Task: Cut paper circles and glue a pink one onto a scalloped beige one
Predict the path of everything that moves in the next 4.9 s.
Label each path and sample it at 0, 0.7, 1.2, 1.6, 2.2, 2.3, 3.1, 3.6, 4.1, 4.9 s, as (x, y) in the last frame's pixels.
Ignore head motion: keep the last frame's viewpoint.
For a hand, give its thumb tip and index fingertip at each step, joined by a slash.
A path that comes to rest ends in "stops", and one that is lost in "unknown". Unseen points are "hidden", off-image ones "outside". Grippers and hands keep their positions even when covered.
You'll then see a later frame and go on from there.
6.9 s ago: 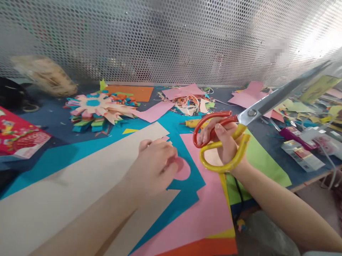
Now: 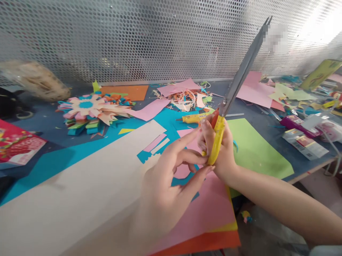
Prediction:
large scissors with red and yellow handles: (223, 108) (226, 108) (228, 109) (214, 101) (214, 107) (214, 108) (223, 106) (218, 109) (219, 113) (221, 110)
left hand: (204, 164)/(200, 133) (201, 161)/(196, 135) (200, 159)/(196, 132) (200, 149)/(186, 122) (196, 156)/(183, 119) (196, 154)/(185, 119) (198, 164)/(199, 127) (198, 163)/(197, 123) (197, 166)/(200, 122) (198, 159)/(197, 130)

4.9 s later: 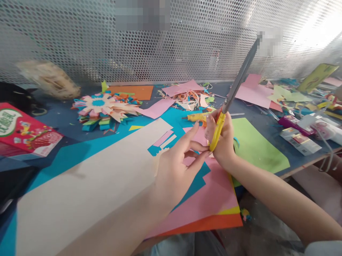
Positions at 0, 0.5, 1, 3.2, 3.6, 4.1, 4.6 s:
large scissors with red and yellow handles: (225, 108) (240, 101) (213, 113) (214, 107) (208, 111) (205, 112) (205, 116)
pink paper circle: (187, 158) (187, 158) (187, 158) (187, 158) (187, 158) (186, 158) (176, 129)
left hand: (205, 151)/(203, 126) (225, 190)/(233, 171) (233, 214)/(229, 216) (224, 209)/(232, 166) (241, 232)/(242, 178) (189, 162)/(187, 139) (181, 130)/(174, 137)
right hand: (205, 114)/(212, 120) (215, 109)/(223, 113) (201, 120)/(210, 118) (203, 113)/(210, 118) (199, 117)/(206, 121) (198, 122)/(206, 124) (194, 122)/(204, 124)

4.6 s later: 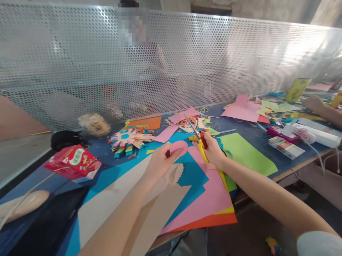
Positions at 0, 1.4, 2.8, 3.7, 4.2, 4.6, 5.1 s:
large scissors with red and yellow handles: (199, 137) (193, 146) stops
pink paper circle: (178, 149) (168, 141) (164, 137) (165, 137) (163, 134) stops
left hand: (182, 149)/(178, 155) (177, 143)/(174, 148) (170, 141)/(171, 142) (170, 143)/(171, 147) (164, 138)/(165, 145) (168, 141)/(167, 146) (164, 137)/(164, 143)
right hand: (191, 142)/(199, 142) (189, 156)/(198, 156) (190, 155)/(201, 156) stops

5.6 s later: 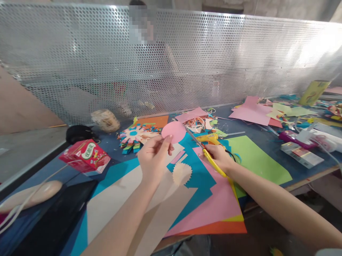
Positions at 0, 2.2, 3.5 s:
left hand: (172, 137)/(171, 143) (168, 135)/(169, 136) (171, 135)/(170, 137)

